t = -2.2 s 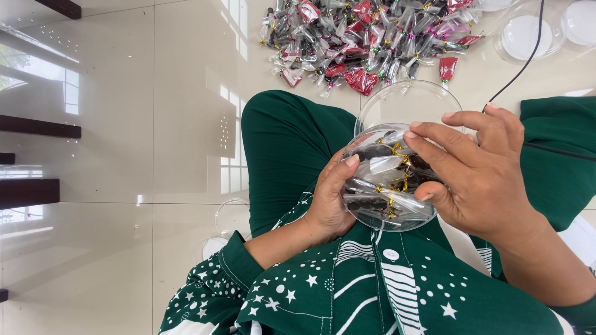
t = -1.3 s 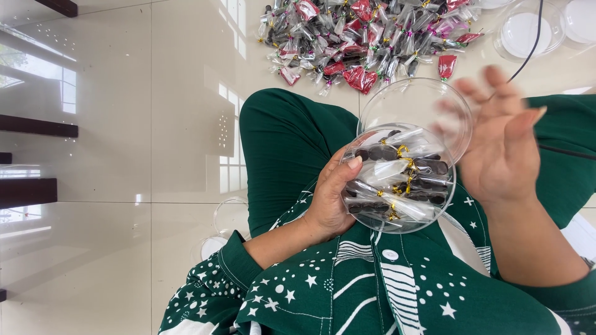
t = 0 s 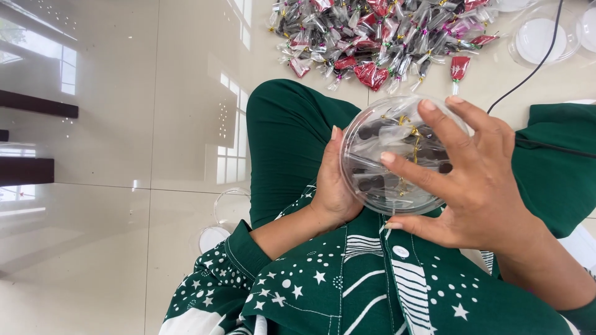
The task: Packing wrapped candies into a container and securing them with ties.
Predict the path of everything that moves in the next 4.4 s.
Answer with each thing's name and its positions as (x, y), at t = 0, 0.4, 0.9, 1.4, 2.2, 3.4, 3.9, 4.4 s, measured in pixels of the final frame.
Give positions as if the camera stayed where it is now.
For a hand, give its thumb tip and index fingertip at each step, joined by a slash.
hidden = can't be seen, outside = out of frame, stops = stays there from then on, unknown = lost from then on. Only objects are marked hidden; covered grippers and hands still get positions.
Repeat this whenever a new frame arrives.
clear round container of dark candies: (399, 158) (398, 154) (401, 153) (406, 150) (412, 148) (404, 135) (409, 134) (421, 147)
clear round plastic lid: (400, 154) (400, 151) (405, 149) (414, 145) (421, 145) (415, 135) (409, 132) (422, 146)
left hand: (334, 130)/(380, 117) (332, 131)/(376, 115) (335, 132)/(376, 114) (348, 132)/(380, 117) (356, 132)/(386, 111) (359, 143)/(362, 101) (356, 147)/(364, 89) (371, 101)/(389, 80)
right hand: (383, 219)/(383, 160) (391, 216)/(386, 156) (398, 213)/(390, 153) (405, 213)/(401, 143) (422, 205)/(412, 144) (411, 196)/(408, 129) (493, 149)/(499, 60) (450, 112)/(434, 82)

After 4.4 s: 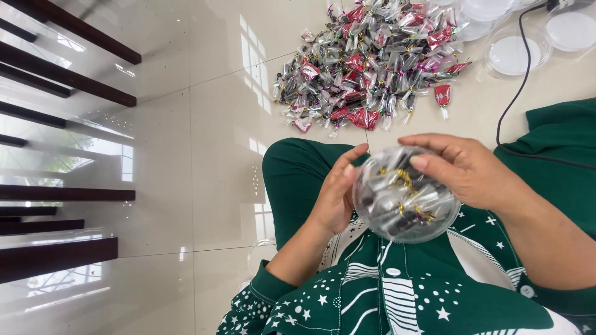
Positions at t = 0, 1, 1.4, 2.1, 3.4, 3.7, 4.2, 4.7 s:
clear round container of dark candies: (406, 195) (400, 198) (405, 195) (408, 143) (419, 119) (411, 123) (381, 157) (381, 164)
clear round plastic lid: (406, 195) (400, 197) (405, 194) (408, 142) (419, 118) (411, 122) (380, 156) (381, 163)
left hand: (352, 169)/(366, 148) (386, 166)/(388, 169) (386, 165)/(390, 168) (406, 111)/(401, 118) (406, 101)/(404, 106) (388, 105)/(391, 116) (369, 135)/(370, 138) (368, 143)/(372, 147)
right hand: (419, 164)/(401, 143) (389, 160)/(391, 167) (391, 152)/(399, 163) (428, 104)/(417, 103) (432, 87)/(423, 86) (436, 87)/(425, 90) (387, 123)/(382, 123) (389, 124)/(385, 123)

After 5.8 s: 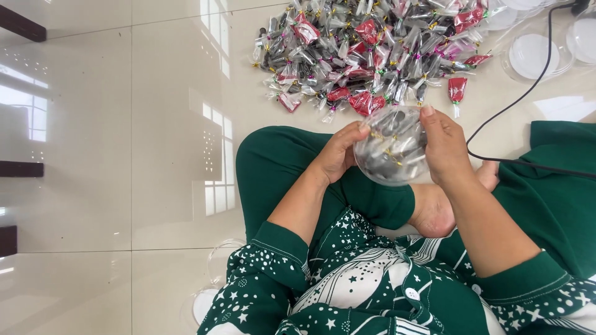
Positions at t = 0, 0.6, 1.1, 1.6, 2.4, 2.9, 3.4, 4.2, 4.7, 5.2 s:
clear round container of dark candies: (393, 146) (391, 159) (387, 188) (386, 185) (394, 154) (397, 160) (396, 148) (393, 171) (391, 167) (391, 173)
clear round plastic lid: (393, 145) (391, 158) (387, 187) (386, 184) (395, 153) (398, 159) (396, 147) (394, 170) (391, 166) (391, 172)
left hand: (369, 125)/(373, 123) (366, 136)/(376, 142) (388, 156)/(378, 162) (379, 151)/(376, 156) (362, 137)/(371, 137) (370, 146)/(378, 142) (375, 137)/(380, 131) (379, 148)/(378, 146) (373, 152)/(372, 153) (368, 155)/(367, 151)
right hand: (430, 107)/(416, 116) (415, 125)/(407, 130) (399, 148)/(393, 150) (393, 147)/(387, 148) (417, 120)/(407, 115) (423, 119)/(407, 125) (432, 120)/(416, 123) (419, 135)/(409, 132) (420, 134)/(409, 131) (408, 143)/(404, 133)

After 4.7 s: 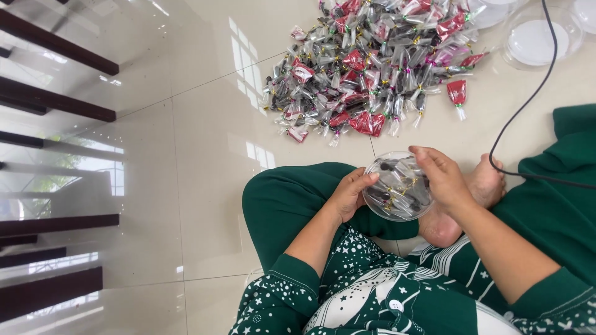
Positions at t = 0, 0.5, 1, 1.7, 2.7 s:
clear round container of dark candies: (399, 186) (399, 194) (400, 188) (405, 183) (230, 150)
clear round plastic lid: (399, 185) (398, 193) (400, 187) (404, 182) (229, 148)
left hand: (377, 175)/(378, 175) (373, 178)/(372, 174) (374, 172)/(375, 173) (384, 178)/(380, 172) (206, 155)/(220, 152)
right hand: (419, 151)/(410, 149) (407, 162)/(404, 152) (417, 154)/(413, 156) (420, 149)/(415, 152) (393, 173)/(396, 158)

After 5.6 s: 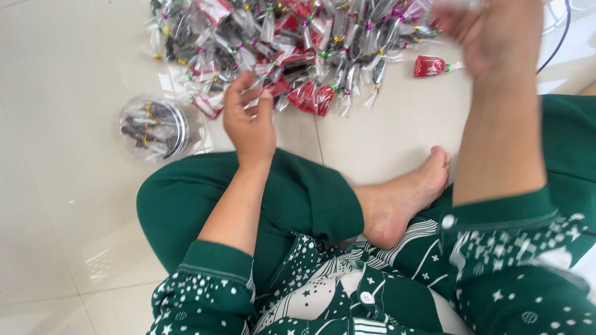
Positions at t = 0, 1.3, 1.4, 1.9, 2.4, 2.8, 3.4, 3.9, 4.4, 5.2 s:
clear round container with white liner: hidden (352, 146) (349, 146) (334, 152) (330, 166) (329, 172) (305, 172) stops
clear round plastic lid: hidden (354, 140) (353, 140) (368, 137) (430, 125) (416, 126) (355, 139) stops
red wrapped candy with green tie: (296, 58) (296, 58) (296, 58) (296, 58) (296, 58) (296, 58) (296, 58) (296, 58) (301, 68) (334, 134)
left hand: (268, 96)/(250, 75) (319, 132)/(326, 115) (317, 124)/(326, 111) (319, 133)/(320, 112) (314, 140)/(321, 124) (321, 146)/(319, 120) (294, 122)/(294, 117) (267, 126)/(265, 119) (253, 114)/(233, 103) (318, 147)/(316, 143)

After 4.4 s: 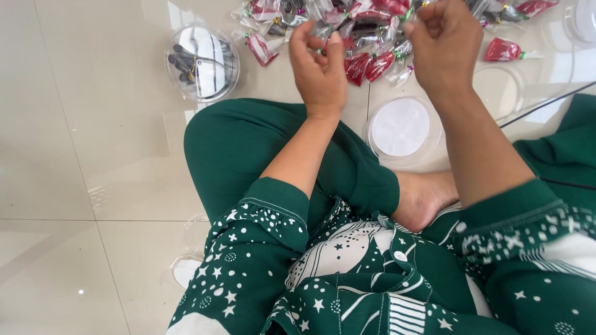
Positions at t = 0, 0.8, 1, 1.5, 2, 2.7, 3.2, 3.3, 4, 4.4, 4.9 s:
red wrapped candy with green tie: (382, 7) (397, 94) (398, 117) (378, 110) (377, 103) (397, 119) (410, 118) (415, 110) (405, 99) (398, 102) (394, 100)
left hand: (336, 41)/(314, 22) (394, 99)/(389, 95) (391, 118)/(392, 117) (389, 104)/(389, 94) (391, 97)/(392, 89) (407, 125)/(403, 105) (401, 114)/(397, 97) (378, 94)/(377, 84) (393, 116)/(399, 104) (393, 120)/(390, 110) (388, 124)/(387, 102)
right hand: (410, 26)/(419, 16) (431, 87)/(429, 79) (424, 94)/(424, 89) (412, 105)/(410, 87) (399, 108)/(403, 97) (423, 104)/(426, 97) (434, 100)/(437, 89) (437, 94)/(440, 84) (407, 103)/(420, 81) (405, 122)/(407, 109) (400, 137)/(408, 129)

